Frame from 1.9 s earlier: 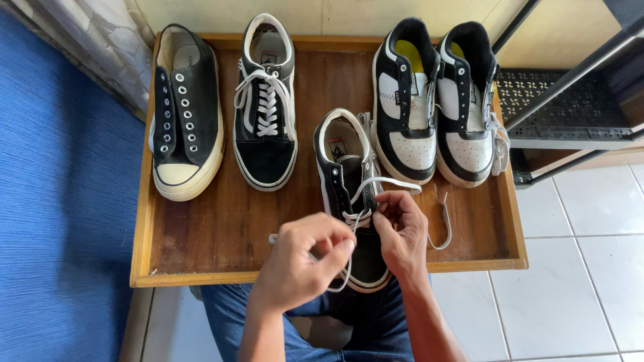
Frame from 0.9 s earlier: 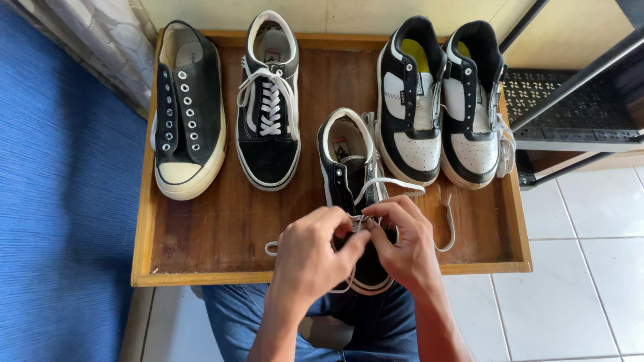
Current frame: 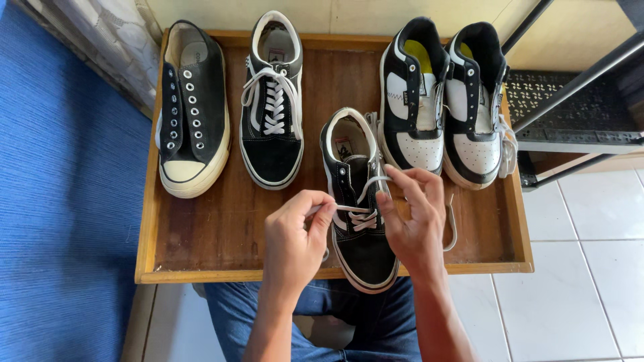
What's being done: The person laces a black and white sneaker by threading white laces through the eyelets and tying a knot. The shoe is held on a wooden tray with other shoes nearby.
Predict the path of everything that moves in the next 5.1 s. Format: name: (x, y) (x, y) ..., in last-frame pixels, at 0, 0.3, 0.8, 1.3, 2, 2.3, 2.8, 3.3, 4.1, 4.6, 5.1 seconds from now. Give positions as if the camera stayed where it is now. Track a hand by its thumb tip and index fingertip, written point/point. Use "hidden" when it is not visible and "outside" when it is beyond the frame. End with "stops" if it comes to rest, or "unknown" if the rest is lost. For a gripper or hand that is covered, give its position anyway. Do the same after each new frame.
white shoelace: (361, 211) (361, 210) (362, 210) (363, 215) (365, 206) (367, 206) (363, 220) stops
left hand: (334, 202)/(329, 201) (320, 191)/(317, 191) (320, 194)/(317, 192) (348, 214)/(348, 208) (355, 222)/(356, 211) (355, 217)/(359, 202) (325, 200)/(320, 181) (355, 219)/(352, 204) (353, 226)/(353, 210) (329, 211)/(324, 199) (351, 225)/(352, 209)
right hand: (380, 194)/(392, 172) (398, 191)/(395, 194) (409, 209)/(407, 210) (376, 218)/(375, 205) (395, 196)/(388, 202) (392, 201)/(386, 209) (377, 230)/(389, 235) (384, 226)/(388, 235) (360, 231)/(366, 228) (420, 228)/(414, 234) (376, 233)/(381, 234)

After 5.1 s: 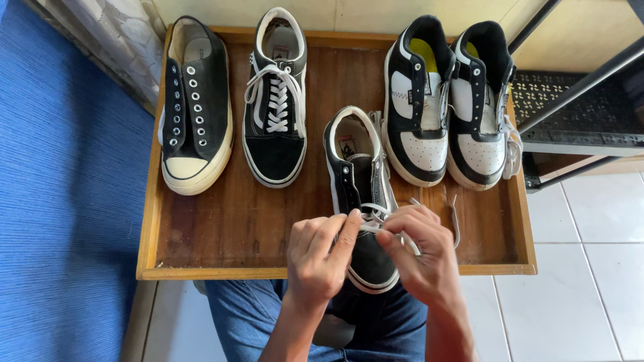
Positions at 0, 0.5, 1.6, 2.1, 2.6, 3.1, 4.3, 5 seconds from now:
black and white low-top sneaker: (363, 199) (363, 199) (359, 200) (359, 200) (359, 200) (361, 200) (354, 206) (352, 206)
white shoelace: (371, 221) (370, 223) (359, 223) (361, 223) (363, 224) (367, 221) (360, 223) (355, 221)
left hand: (354, 225)/(355, 209) (345, 219)/(350, 202) (346, 210)/(343, 202) (353, 208)/(348, 193) (352, 207)/(362, 186) (350, 209)/(361, 187) (332, 202)/(351, 190) (329, 207)/(347, 187)
right hand: (379, 233)/(384, 235) (396, 252)/(400, 247) (365, 211)/(361, 195) (365, 212)/(364, 201) (376, 207)/(377, 202) (378, 217)/(379, 200) (391, 210)/(389, 211) (368, 208)/(372, 199)

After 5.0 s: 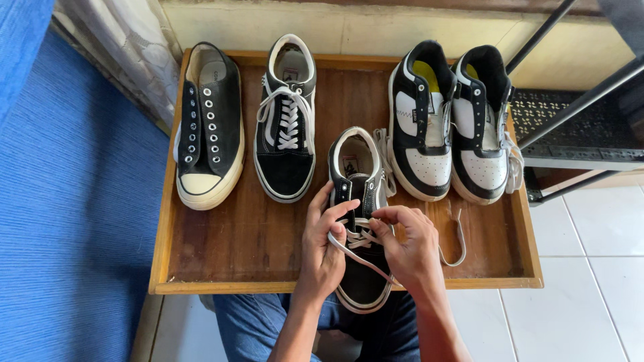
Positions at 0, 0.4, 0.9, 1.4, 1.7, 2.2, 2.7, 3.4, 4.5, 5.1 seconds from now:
left hand: (337, 221)/(354, 201) (334, 228)/(356, 202) (331, 233)/(357, 203) (337, 224)/(357, 204) (337, 223)/(355, 204) (340, 223)/(356, 207) (337, 226)/(357, 204) (354, 230)/(345, 210) (340, 218)/(345, 213) (338, 219)/(345, 212)
right hand: (374, 221)/(378, 213) (365, 227)/(371, 219) (361, 228)/(360, 211) (381, 225)/(384, 223) (388, 222)/(390, 216) (411, 213)/(413, 211) (364, 229)/(366, 213) (365, 226)/(365, 218) (386, 220)/(386, 219) (386, 226)/(386, 224)

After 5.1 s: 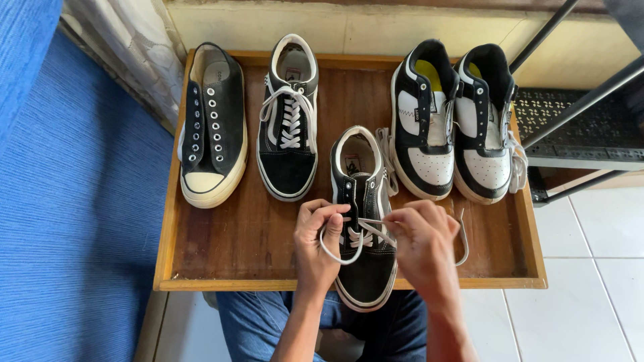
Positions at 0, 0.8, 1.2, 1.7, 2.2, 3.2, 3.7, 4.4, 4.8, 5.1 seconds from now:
black and white low-top sneaker: (363, 218) (364, 218) (370, 217) (374, 217) stops
white shoelace: (363, 231) (362, 232) (372, 230) (379, 227) (385, 222) (386, 219) (388, 217) (393, 225) (386, 230) (376, 233)
left hand: (341, 215)/(348, 208) (346, 214)/(347, 207) (353, 223)/(354, 209) (386, 253)/(364, 184) (382, 249)/(361, 183) (375, 235)/(374, 204) (375, 235)/(376, 206) (383, 234)/(377, 228) (400, 255)/(393, 253) (324, 250)/(325, 268)
right hand: (388, 222)/(388, 220) (371, 221)/(377, 217) (402, 211)/(405, 215) (418, 205)/(417, 214) (453, 193)/(451, 193) (417, 221)/(418, 221) (456, 186)/(451, 199) (481, 194)/(479, 212) (412, 228)/(422, 237) (464, 222)/(466, 235)

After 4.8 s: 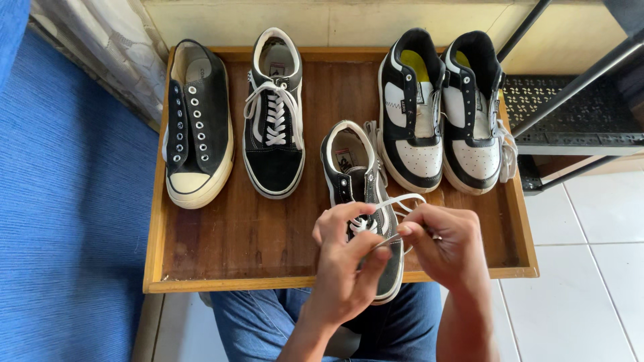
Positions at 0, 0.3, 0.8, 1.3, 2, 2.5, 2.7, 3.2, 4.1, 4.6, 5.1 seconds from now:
white shoelace: (374, 225) (365, 229) (368, 231) (365, 231) (365, 229) (369, 225) (376, 224) (384, 215) (377, 216) (369, 221) (364, 224)
left hand: (387, 250)/(382, 248) (312, 247)/(314, 266) (328, 237)/(326, 220) (323, 237)/(329, 258) (318, 256)/(323, 278) (356, 250)/(356, 254) (369, 227)/(367, 220) (371, 221)/(366, 215) (370, 213)/(366, 210) (348, 222)/(350, 223) (318, 219)/(323, 226)
right hand: (400, 222)/(411, 231) (452, 215)/(455, 228) (416, 225)/(428, 232) (403, 222)/(407, 236) (397, 209)/(391, 202) (391, 206)/(394, 199) (388, 206)/(391, 202) (380, 208)/(386, 202) (378, 203)/(382, 200) (380, 200)/(380, 201) (382, 199)/(381, 201)

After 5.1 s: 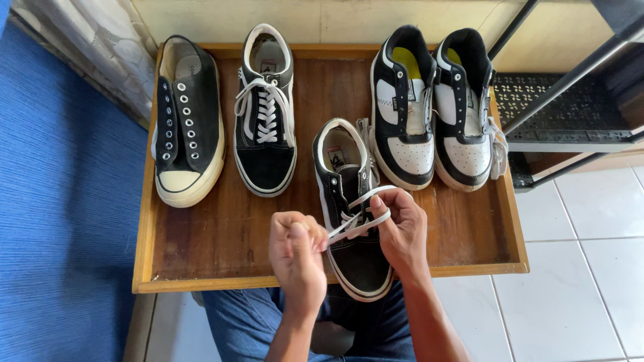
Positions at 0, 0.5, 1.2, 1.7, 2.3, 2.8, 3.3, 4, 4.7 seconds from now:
white shoelace: (356, 223) (363, 220) (361, 221) (360, 220) (354, 218) (361, 217) (354, 218) (342, 224) (339, 223)
left hand: (310, 220)/(315, 226) (351, 223)/(349, 221) (344, 224)/(339, 213) (347, 224)/(344, 221) (325, 227)/(318, 223) (349, 222)/(344, 222) (324, 228)/(323, 240) (287, 268)/(294, 274) (261, 277)/(275, 282)
right hand: (374, 198)/(373, 201) (373, 197)/(373, 200) (373, 198)/(373, 202) (374, 201)/(387, 190) (369, 200)/(389, 174) (380, 193)/(381, 177) (370, 195)/(378, 179) (381, 222)/(380, 178) (379, 205)/(377, 188)

